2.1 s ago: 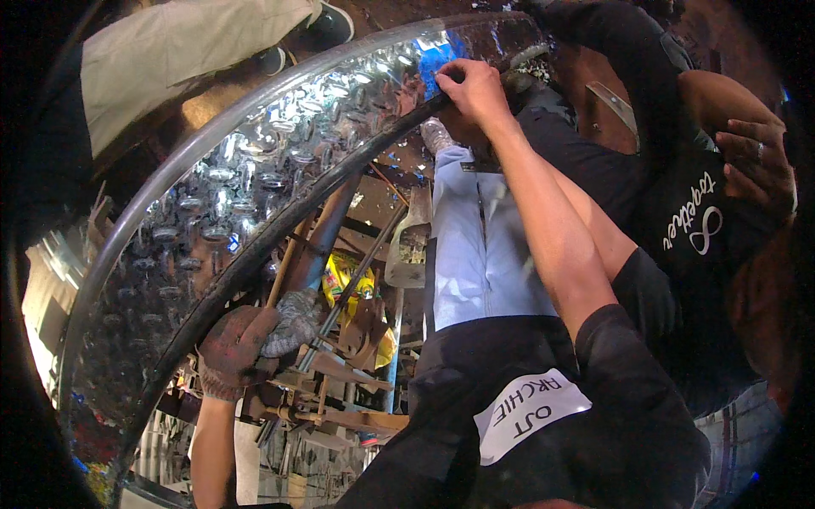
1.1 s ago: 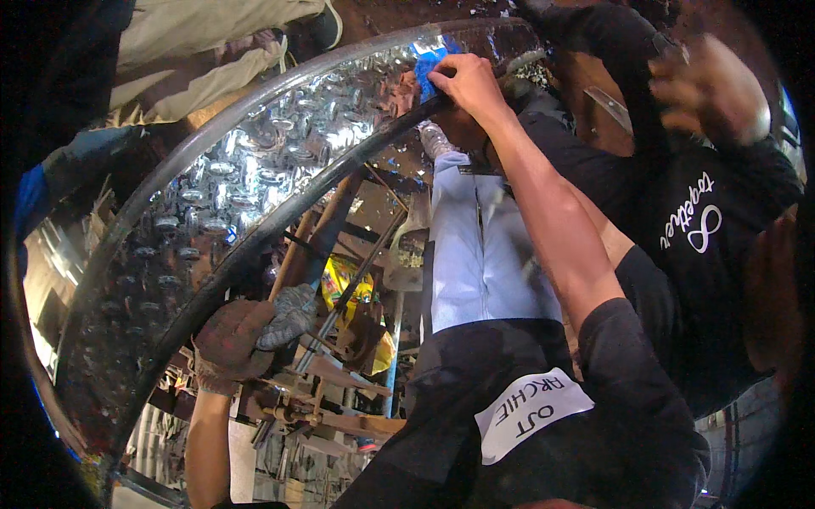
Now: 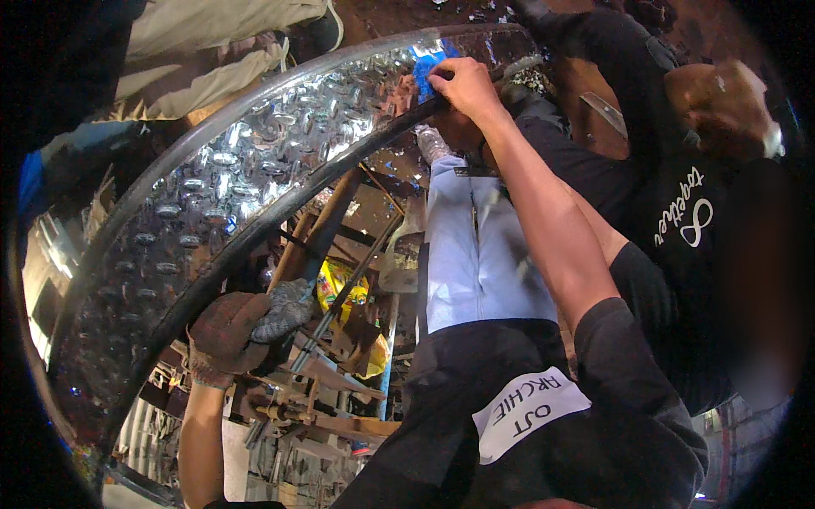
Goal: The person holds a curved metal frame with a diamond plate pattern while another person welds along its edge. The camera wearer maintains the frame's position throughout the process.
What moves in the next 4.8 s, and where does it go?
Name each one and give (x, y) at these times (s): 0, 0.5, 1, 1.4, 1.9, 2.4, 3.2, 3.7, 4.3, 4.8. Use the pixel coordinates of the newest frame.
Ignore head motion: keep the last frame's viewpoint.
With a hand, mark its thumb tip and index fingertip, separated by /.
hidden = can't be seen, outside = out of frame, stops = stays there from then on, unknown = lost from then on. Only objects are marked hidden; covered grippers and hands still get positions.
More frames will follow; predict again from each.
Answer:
right hand: (429, 80)/(434, 72) (427, 78)/(433, 73) (434, 81)/(437, 74) (425, 85)/(430, 80) (442, 85)/(446, 82) (455, 191)/(455, 192) (475, 221)/(475, 224) (417, 197)/(413, 154) (335, 89)/(331, 74) (328, 86)/(331, 73)

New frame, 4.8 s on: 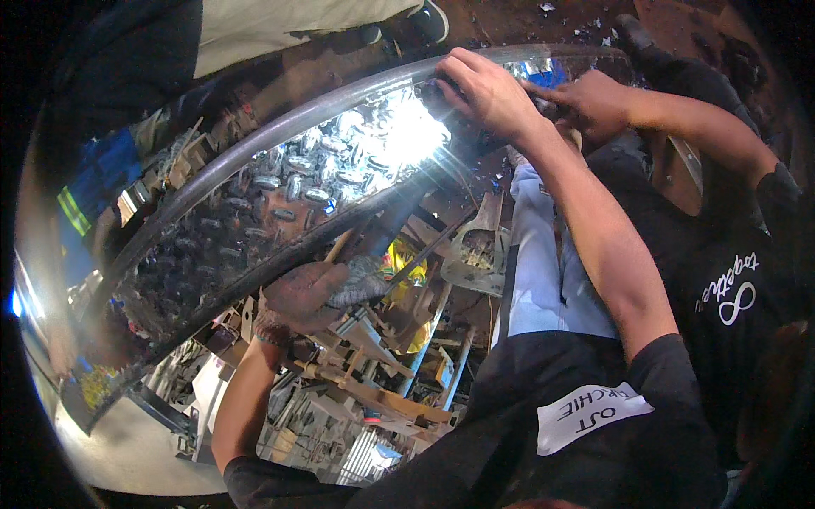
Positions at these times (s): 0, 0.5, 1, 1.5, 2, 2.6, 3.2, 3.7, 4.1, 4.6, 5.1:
right hand: (439, 85)/(443, 72) (455, 74)/(452, 59) (437, 85)/(443, 74) (453, 81)/(448, 67) (443, 74)/(446, 64) (451, 83)/(451, 74) (443, 79)/(449, 68) (455, 84)/(452, 69) (451, 80)/(453, 74) (454, 81)/(456, 72) (447, 79)/(454, 71)

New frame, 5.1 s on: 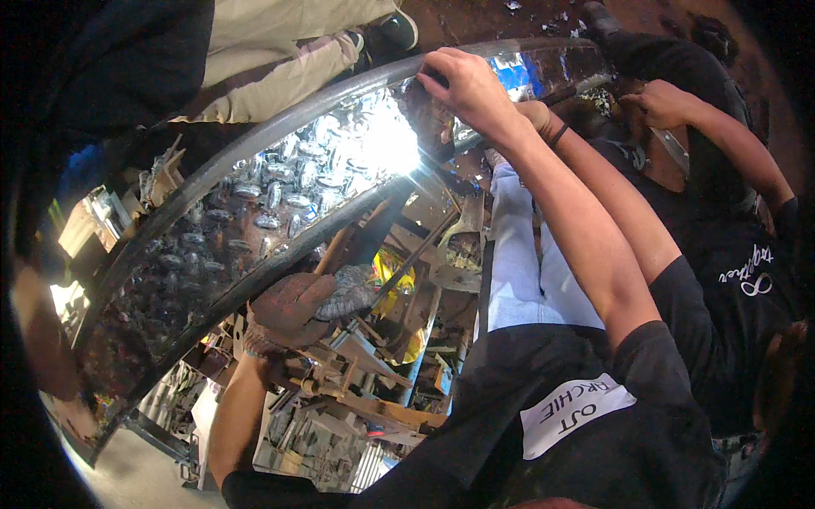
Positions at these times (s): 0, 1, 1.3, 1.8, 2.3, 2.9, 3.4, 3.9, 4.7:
cloth-wrapped welding electrode holder: (348, 293) (347, 290) (350, 286) (354, 266) (356, 241) (351, 242) (367, 214) (376, 208) (399, 235)
left hand: (323, 319)/(330, 283) (320, 313)/(329, 282) (323, 311)/(334, 280) (333, 276)/(337, 254) (332, 259)/(333, 241) (327, 259)/(329, 237) (333, 231)/(332, 211) (342, 218)/(344, 211) (354, 236)/(349, 211)
right hand: (421, 80)/(427, 71) (425, 81)/(427, 70) (424, 79)/(434, 69) (553, 109)/(546, 125) (634, 166)/(630, 163) (604, 201)/(595, 180) (643, 238)/(597, 218) (545, 124)/(534, 117) (453, 58)/(457, 50)

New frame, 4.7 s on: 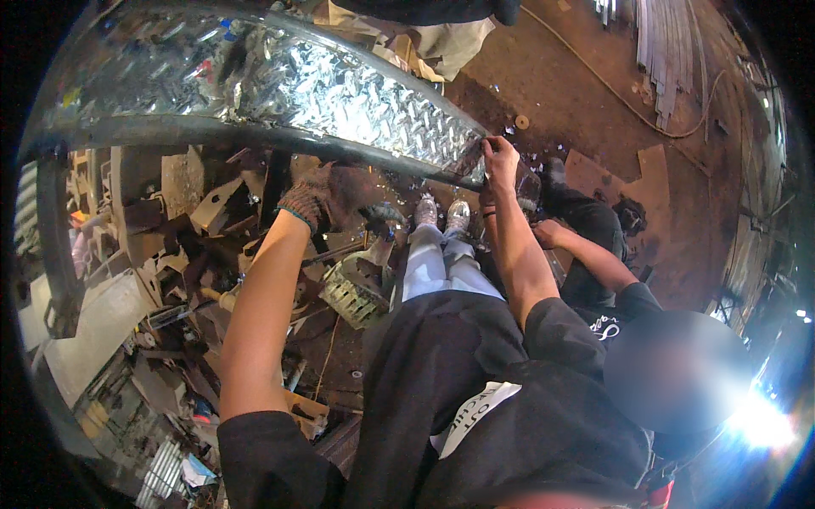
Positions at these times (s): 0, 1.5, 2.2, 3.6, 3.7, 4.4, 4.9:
cloth-wrapped welding electrode holder: (379, 216) (377, 222) (372, 218) (364, 212) stops
left hand: (345, 197)/(355, 177) (345, 217)/(363, 184) (336, 213)/(352, 190) (335, 216)/(355, 201) (337, 217)/(356, 202) (339, 221)/(354, 201) (341, 213)/(353, 201)
right hand: (484, 141)/(488, 138) (486, 147)/(490, 141) (486, 136)/(489, 131) (474, 143)/(480, 140) (478, 144)/(482, 140) (471, 143)/(477, 140) (490, 156)/(490, 148)

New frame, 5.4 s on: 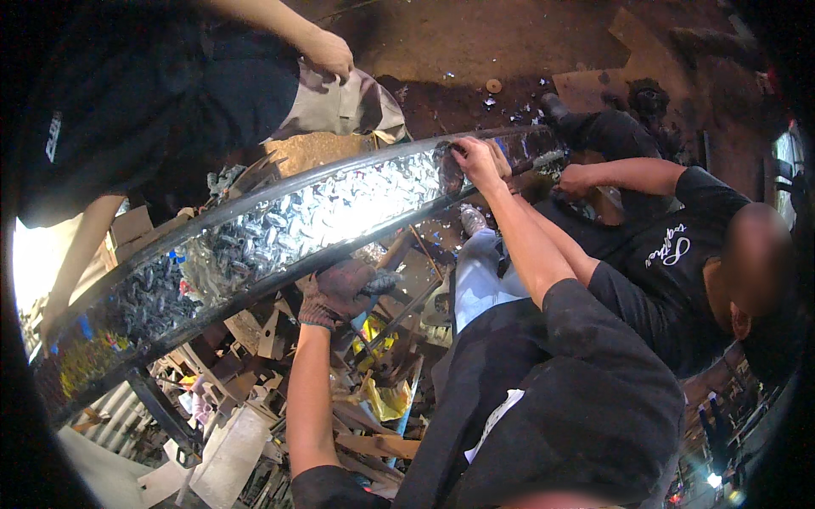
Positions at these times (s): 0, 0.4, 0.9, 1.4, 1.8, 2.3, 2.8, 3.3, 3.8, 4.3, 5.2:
right hand: (454, 153)/(453, 143) (459, 150)/(452, 146) (456, 153)/(453, 141) (460, 150)/(450, 144) (454, 150)/(453, 140) (456, 156)/(451, 142) (459, 152)/(460, 142) (458, 157)/(450, 141) (470, 142)/(470, 136) (451, 152)/(450, 143) (454, 151)/(454, 142)

